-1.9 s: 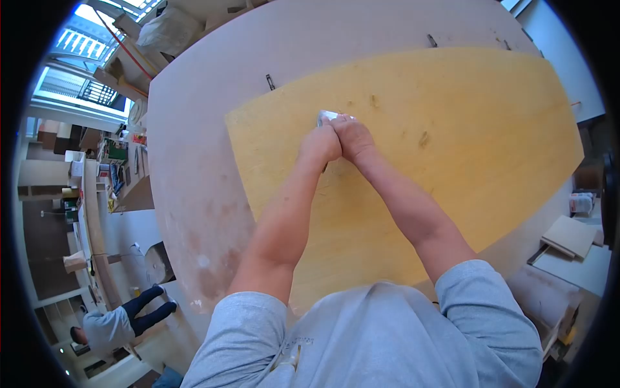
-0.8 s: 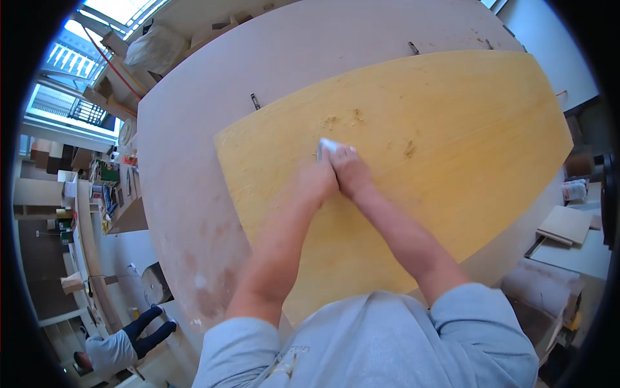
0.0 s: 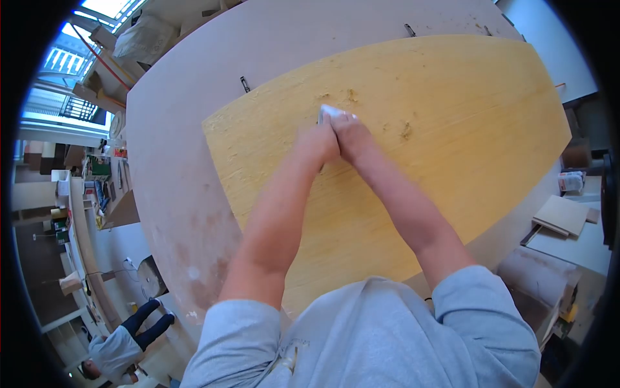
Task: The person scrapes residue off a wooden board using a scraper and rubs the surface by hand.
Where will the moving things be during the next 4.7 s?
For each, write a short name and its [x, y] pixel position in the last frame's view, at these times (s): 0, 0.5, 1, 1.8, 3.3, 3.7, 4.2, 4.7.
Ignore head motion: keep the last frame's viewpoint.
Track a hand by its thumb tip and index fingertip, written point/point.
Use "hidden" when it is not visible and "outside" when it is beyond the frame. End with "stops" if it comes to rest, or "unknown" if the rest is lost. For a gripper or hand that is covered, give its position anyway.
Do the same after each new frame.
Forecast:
metal scraper with dark handle: [327, 124] [305, 158] [299, 164] [303, 184] [291, 165] [298, 185] [297, 173] [293, 163]
left hand: [330, 141]/[322, 115] [310, 177]/[296, 152] [307, 183]/[293, 158] [309, 200]/[291, 177] [302, 179]/[283, 157] [306, 198]/[286, 175] [308, 191]/[290, 169] [303, 180]/[292, 163]
right hand: [335, 133]/[332, 121] [313, 165]/[307, 149] [308, 173]/[300, 160] [313, 190]/[304, 175] [300, 167]/[293, 158] [305, 187]/[294, 172] [306, 179]/[298, 168] [299, 167]/[290, 155]

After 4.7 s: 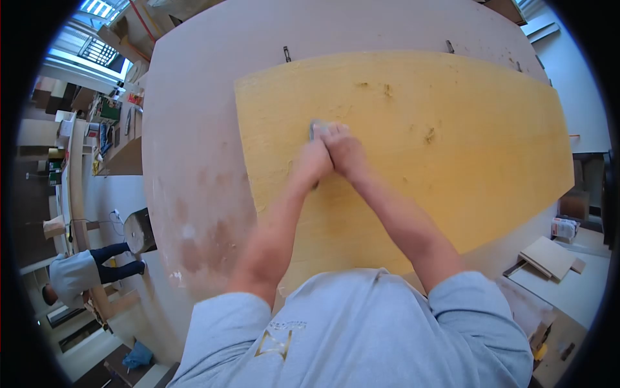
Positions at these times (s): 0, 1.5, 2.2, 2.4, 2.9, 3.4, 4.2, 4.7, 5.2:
metal scraper with dark handle: [320, 139] [331, 110] [332, 145] [335, 108] [325, 110] [323, 109] [314, 191] [314, 182] [314, 172]
left hand: [326, 158]/[316, 140] [333, 128]/[325, 108] [334, 162]/[324, 138] [336, 125]/[330, 105] [328, 130]/[321, 110] [323, 126]/[317, 101] [316, 207]/[304, 182] [318, 198]/[306, 175] [319, 187]/[308, 169]
right hand: [327, 144]/[320, 130] [337, 122]/[338, 112] [340, 144]/[334, 127] [341, 118]/[339, 107] [329, 118]/[322, 103] [330, 115]/[325, 101] [321, 188]/[314, 173] [321, 185]/[315, 172] [320, 181]/[316, 169]

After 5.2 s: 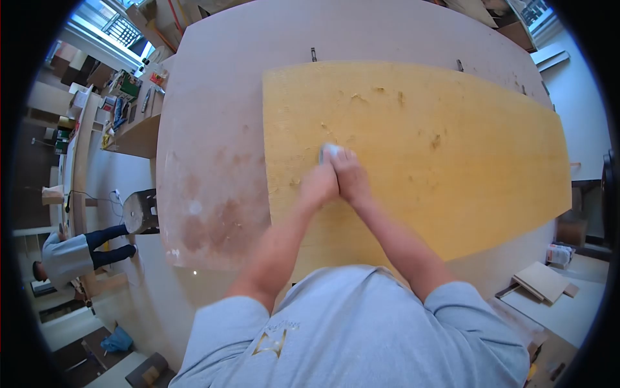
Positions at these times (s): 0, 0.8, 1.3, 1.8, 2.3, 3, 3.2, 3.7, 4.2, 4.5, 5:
metal scraper with dark handle: [328, 162] [321, 155] [315, 152] [315, 147] [318, 142] [333, 160] [338, 142] [347, 147] [270, 230] [295, 222] [294, 220]
left hand: [331, 178]/[322, 161] [324, 169]/[312, 144] [318, 169]/[308, 146] [319, 158]/[309, 141] [322, 154]/[312, 135] [331, 177]/[326, 153] [337, 153]/[333, 134] [339, 164]/[337, 134] [277, 247]/[255, 223] [298, 241]/[277, 212] [300, 240]/[281, 211]
right hand: [333, 171]/[332, 159] [329, 161]/[325, 148] [323, 156]/[318, 143] [324, 147]/[320, 136] [326, 143]/[323, 132] [339, 168]/[340, 157] [347, 151]/[347, 141] [381, 149]/[379, 131] [419, 147]/[448, 150] [398, 109]/[416, 104] [428, 148]/[428, 148]

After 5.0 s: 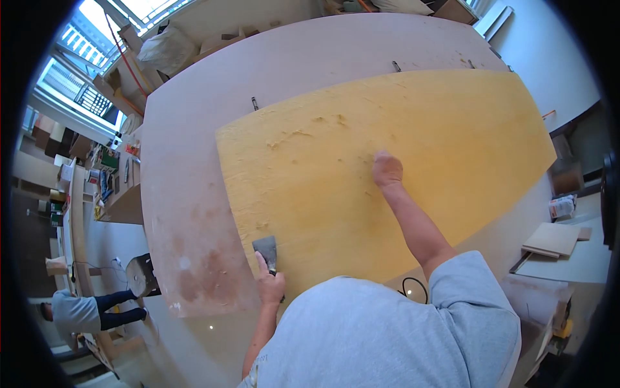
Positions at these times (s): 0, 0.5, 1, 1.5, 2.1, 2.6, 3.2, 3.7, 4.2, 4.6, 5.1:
metal scraper with dark handle: [268, 258] [268, 255] [266, 254] [296, 228] [382, 152] [380, 152] [363, 171] [357, 199] [265, 296] [260, 306] [264, 294]
left hand: [278, 274]/[255, 253] [277, 275]/[254, 252] [277, 272]/[253, 251] [282, 246]/[288, 216] [374, 152]/[377, 142] [370, 153]/[375, 142] [350, 173]/[360, 157] [341, 209]/[352, 184] [275, 310]/[253, 291] [270, 316]/[246, 300] [275, 305]/[252, 288]
right hand: [379, 158]/[380, 159] [379, 153]/[385, 151] [326, 245]/[326, 245] [440, 189]/[444, 186] [442, 192]/[455, 185] [442, 192]/[455, 186] [441, 193]/[454, 186] [441, 192]/[456, 185] [378, 151]/[397, 135] [350, 195]/[362, 161] [294, 255]/[284, 225]

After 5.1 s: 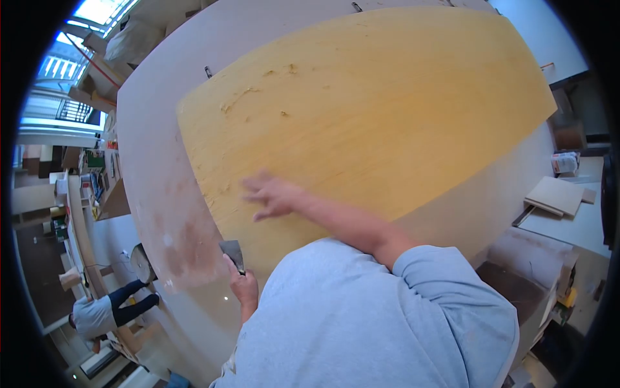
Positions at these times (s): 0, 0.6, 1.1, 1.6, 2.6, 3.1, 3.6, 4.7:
metal scraper with dark handle: [235, 259] [233, 260] [249, 210] [261, 219] [276, 222] [285, 218] [221, 236] [210, 160]
left hand: [248, 269]/[223, 254] [246, 271]/[221, 257] [255, 228]/[235, 200] [261, 240]/[249, 211] [275, 242]/[263, 212] [283, 238]/[275, 206] [226, 254]/[213, 231] [204, 173]/[208, 150]
right hand: [254, 216]/[242, 187] [422, 156]/[445, 143] [316, 221]/[307, 195] [453, 175]/[475, 173] [393, 185]/[418, 165] [387, 187]/[411, 168] [348, 161]/[376, 140] [280, 179]/[303, 156]

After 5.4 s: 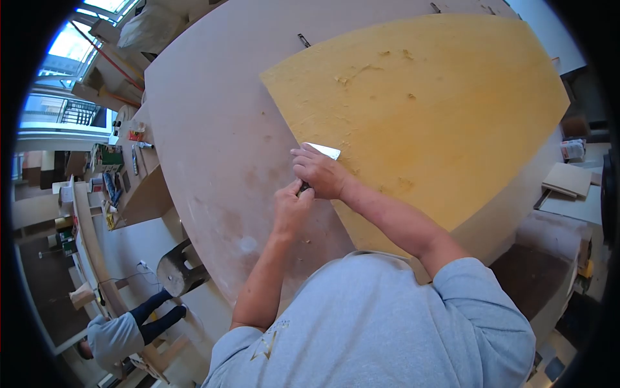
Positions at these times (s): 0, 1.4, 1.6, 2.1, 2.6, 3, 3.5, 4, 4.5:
metal scraper with dark handle: [314, 169] [327, 155] [337, 117] [337, 111] [337, 98] [339, 80] [344, 64] [351, 58] [350, 50]
left hand: [309, 190]/[309, 185] [320, 172]/[316, 169] [332, 132]/[329, 129] [339, 131]/[333, 115] [337, 115]/[331, 105] [340, 92]/[331, 86] [343, 71]/[339, 67] [351, 66]/[348, 63] [351, 58]/[345, 54]
right hand: [303, 182]/[300, 174] [314, 159]/[314, 148] [325, 124]/[325, 112] [325, 114]/[324, 106] [324, 105]/[323, 99] [324, 85]/[324, 80] [329, 68]/[332, 67] [337, 63]/[337, 61] [339, 55]/[338, 51]

